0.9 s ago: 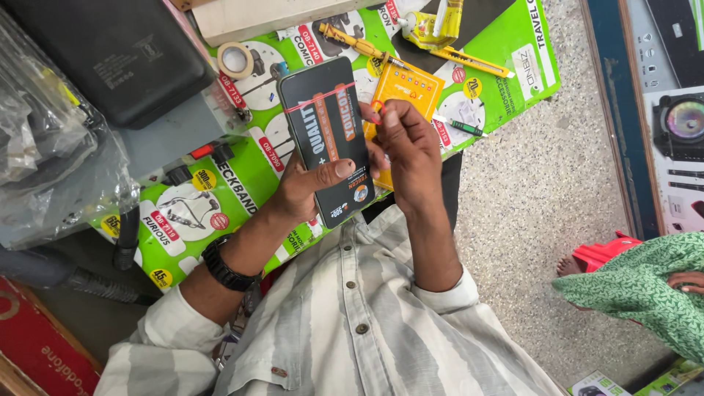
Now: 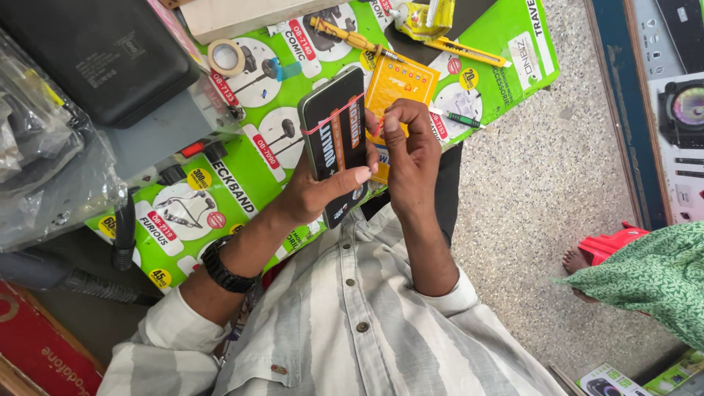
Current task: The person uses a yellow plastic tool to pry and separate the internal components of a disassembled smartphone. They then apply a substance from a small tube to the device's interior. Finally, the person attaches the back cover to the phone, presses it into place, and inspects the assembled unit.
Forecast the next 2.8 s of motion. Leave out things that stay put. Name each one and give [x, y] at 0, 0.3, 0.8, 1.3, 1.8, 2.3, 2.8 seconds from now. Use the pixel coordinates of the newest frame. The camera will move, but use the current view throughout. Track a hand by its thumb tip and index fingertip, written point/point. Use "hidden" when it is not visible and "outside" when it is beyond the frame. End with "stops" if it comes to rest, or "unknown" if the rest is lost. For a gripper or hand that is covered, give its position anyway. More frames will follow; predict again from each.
smartphone with printed black screen cover: [336, 145] [326, 148] [323, 145] [350, 204] [374, 201] [352, 155] [329, 130]
red rubber band: [378, 126] [376, 139] [397, 156] [417, 173] [403, 186] [391, 195] [384, 138]
left hand: [364, 177]/[369, 122] [335, 178]/[368, 128] [323, 162]/[372, 122] [357, 221]/[383, 209] [371, 236]/[364, 199] [359, 201]/[374, 188] [356, 197]/[364, 156]
right hand: [389, 123]/[389, 125] [395, 127]/[374, 123] [447, 162]/[449, 159] [395, 213]/[391, 143] [392, 226]/[370, 166] [448, 238]/[456, 159] [501, 123]/[488, 116]

